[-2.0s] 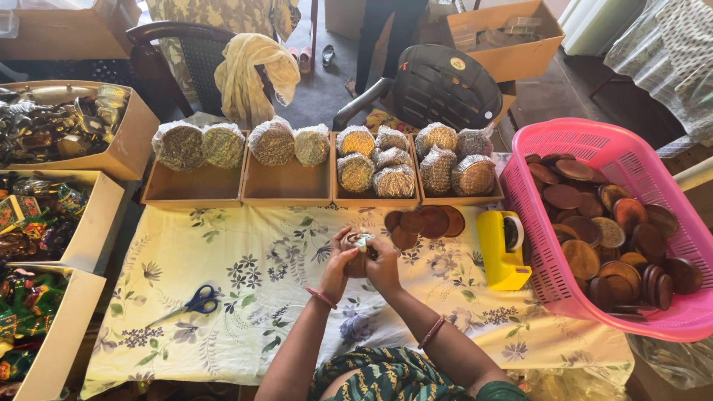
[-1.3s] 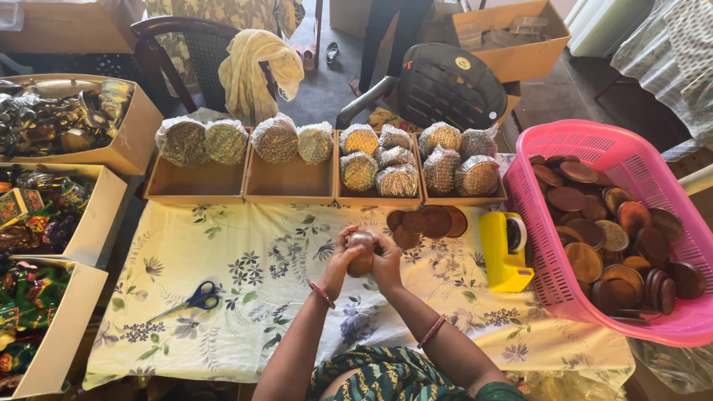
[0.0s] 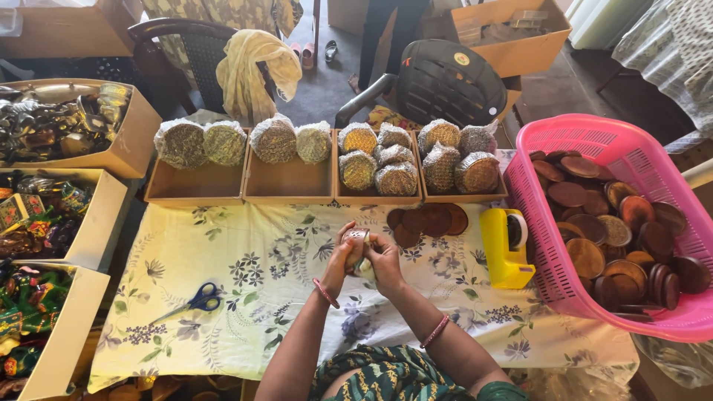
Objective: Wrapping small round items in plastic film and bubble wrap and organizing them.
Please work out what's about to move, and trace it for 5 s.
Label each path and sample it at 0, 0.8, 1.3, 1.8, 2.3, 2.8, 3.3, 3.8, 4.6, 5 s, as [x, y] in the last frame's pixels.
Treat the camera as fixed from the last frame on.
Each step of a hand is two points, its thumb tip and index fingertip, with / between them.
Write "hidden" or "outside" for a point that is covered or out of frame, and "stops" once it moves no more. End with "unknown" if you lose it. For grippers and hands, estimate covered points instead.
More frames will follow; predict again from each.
small floral wiping cloth: [364, 260] [359, 235] hidden hidden hidden hidden hidden [370, 256] [361, 238] [370, 243]
left hand: [349, 239]/[353, 221] [343, 236]/[354, 223] [365, 247]/[358, 223] [353, 240]/[357, 224] [359, 252]/[354, 225] [351, 242]/[355, 222] [367, 252]/[360, 224] [344, 239]/[342, 220] [357, 265]/[356, 231] [360, 267]/[355, 230]
right hand: [362, 243]/[358, 238] [360, 257]/[357, 245] [363, 246]/[360, 239] [363, 249]/[363, 240] [362, 252]/[359, 236] [365, 257]/[356, 245] [364, 249]/[362, 243] [378, 243]/[372, 239] [373, 249]/[368, 233] [374, 248]/[369, 235]

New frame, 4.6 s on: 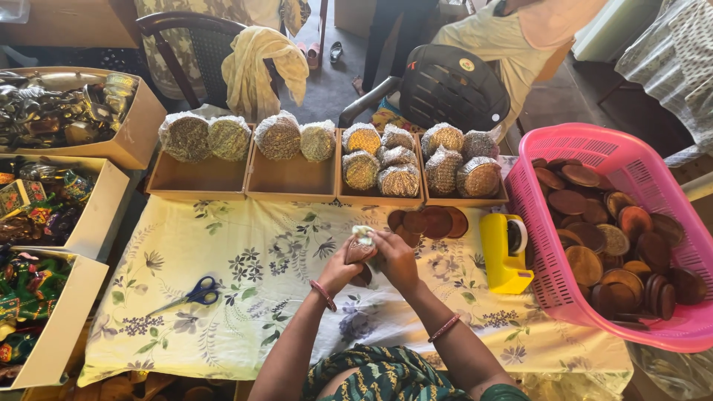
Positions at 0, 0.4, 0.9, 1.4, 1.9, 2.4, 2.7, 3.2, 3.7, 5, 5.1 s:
small floral wiping cloth: [364, 238] [372, 243] [360, 252] [373, 275] [370, 236] [377, 238] [369, 236] [375, 232] [353, 250] [381, 252] [380, 245]
left hand: [359, 265]/[358, 231] [362, 267]/[358, 231] [361, 259]/[360, 247] [373, 261]/[363, 227] [370, 265]/[370, 246] [368, 266]/[356, 236] [366, 263]/[365, 238] [362, 259]/[355, 229] [364, 266]/[364, 248] [384, 268]/[367, 232] [381, 269]/[356, 230]
right hand: [375, 250]/[371, 234] [376, 249]/[372, 235] [365, 262]/[357, 254] [366, 255]/[363, 245] [375, 248]/[374, 231] [377, 249]/[383, 242] [371, 255]/[371, 230] [378, 245]/[378, 224] [365, 258]/[355, 251] [378, 253]/[372, 242] [371, 254]/[364, 247]

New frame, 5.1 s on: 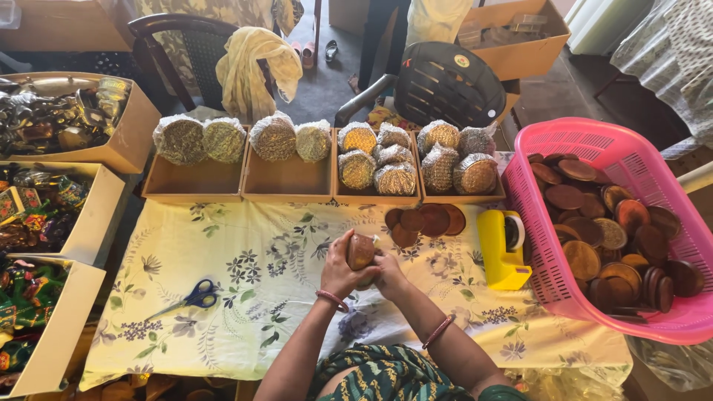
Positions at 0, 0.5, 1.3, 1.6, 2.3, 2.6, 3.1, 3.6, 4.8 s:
round brown wooden disc: [361, 256] [358, 260] [350, 262] [357, 263] [350, 272] [350, 273] [349, 274] [348, 269] [347, 275]
small floral wiping cloth: [375, 245] [367, 249] [351, 258] [354, 256] [359, 253] [353, 259] [350, 256] [359, 253] [353, 270]
left hand: [377, 269]/[351, 231] [357, 249]/[355, 233] [339, 248]/[346, 232] [359, 259]/[352, 236] [344, 255]/[349, 243] [344, 255]/[348, 244] [344, 256]/[349, 246] [332, 254]/[341, 246] [333, 257]/[341, 256]
right hand: [367, 254]/[360, 248] [357, 264]/[358, 249] [359, 275]/[356, 273] [366, 280]/[359, 276] [368, 258]/[362, 242] [362, 279]/[353, 276] [349, 284]/[348, 271] [375, 257]/[375, 246] [357, 277]/[355, 266]

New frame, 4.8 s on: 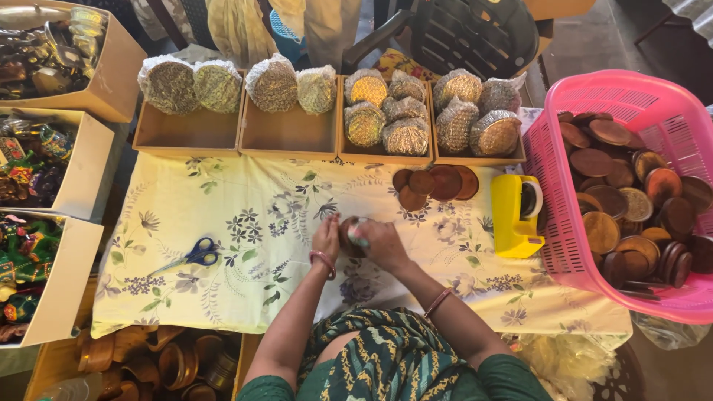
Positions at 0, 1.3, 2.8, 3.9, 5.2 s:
right hand: [361, 241]/[360, 230] [351, 259]/[346, 238] [351, 253]/[356, 221] [345, 269]/[337, 238] [352, 276]/[349, 240]

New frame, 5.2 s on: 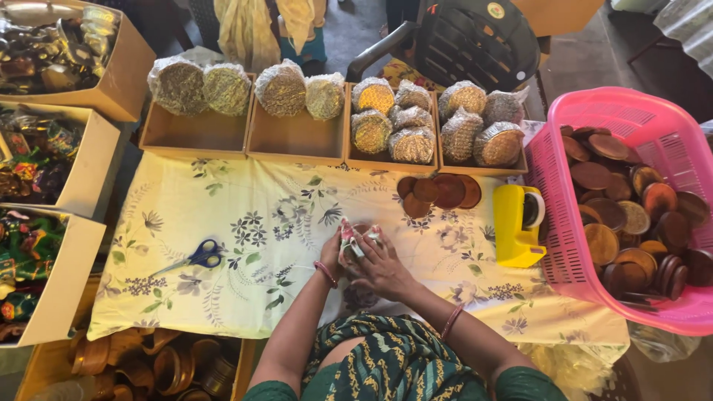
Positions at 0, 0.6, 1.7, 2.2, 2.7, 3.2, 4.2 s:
round brown wooden disc: [355, 247] [354, 245] [354, 259] [390, 247] [390, 243] [362, 234] [358, 226]
small floral wiping cloth: [354, 238] [364, 231] [367, 223] [395, 225] [401, 221] [370, 219] [374, 199]
left hand: [340, 227]/[357, 228] [327, 222]/[353, 229] [333, 233]/[344, 253] [378, 240]/[365, 246] [402, 255]/[392, 243] [379, 245]/[375, 238] [342, 204]/[372, 198]
right hand: [352, 282]/[350, 245] [362, 246]/[366, 222] [368, 229]/[374, 215] [402, 222]/[388, 220] [403, 223]/[398, 215] [365, 239]/[361, 224] [361, 222]/[360, 204]

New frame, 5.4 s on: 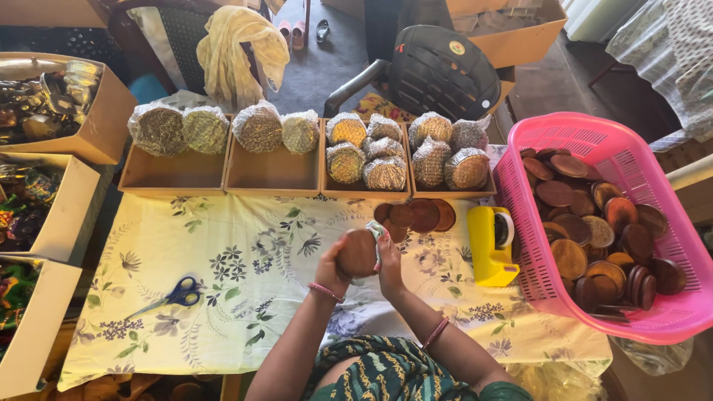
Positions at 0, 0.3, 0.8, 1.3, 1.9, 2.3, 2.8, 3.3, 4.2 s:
round brown wooden disc: [356, 253] [349, 246] [360, 258] [355, 246] [348, 253] [346, 255] [344, 251] [365, 257] [338, 253]
small floral wiping cloth: [377, 238] [367, 244] [357, 238] [376, 227] [362, 226] [359, 233] [355, 222] stops
left hand: [347, 243]/[358, 234] [325, 236]/[351, 230] [381, 278]/[369, 264] [361, 255]/[364, 247] [331, 231]/[357, 226] [318, 234]/[362, 231] [324, 235]/[346, 225] [349, 243]/[366, 238] [318, 229]/[347, 226]
right hand: [382, 237]/[373, 229] [351, 272]/[350, 253] [359, 230]/[354, 220] [370, 229]/[368, 221] [342, 250]/[343, 238] [348, 265]/[346, 248] [345, 251]/[343, 237] [352, 230]/[347, 224] [340, 254]/[334, 245]

